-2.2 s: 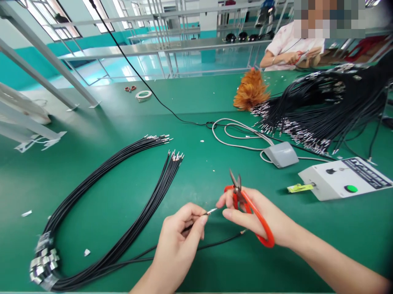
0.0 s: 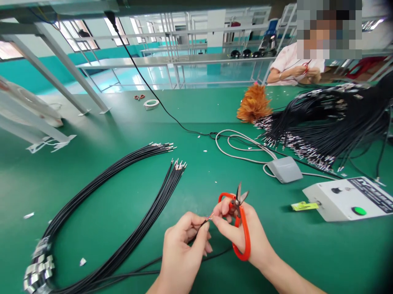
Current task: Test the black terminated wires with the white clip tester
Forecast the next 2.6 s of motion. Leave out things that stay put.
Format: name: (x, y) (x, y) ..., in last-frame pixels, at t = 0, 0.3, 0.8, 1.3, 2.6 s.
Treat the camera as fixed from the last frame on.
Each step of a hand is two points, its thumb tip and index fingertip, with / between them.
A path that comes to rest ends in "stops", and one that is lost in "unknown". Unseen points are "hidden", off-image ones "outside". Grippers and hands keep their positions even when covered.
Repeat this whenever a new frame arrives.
red-handled scissors: (238, 216) (234, 213) (236, 223) (221, 220) (216, 214)
single black wire with stripped ends: (204, 222) (205, 222) (197, 216) (196, 218) (193, 212)
left hand: (212, 224)/(207, 230) (209, 222)/(212, 207) (202, 215)/(201, 207) (201, 216)/(200, 210) (200, 210)/(197, 205)

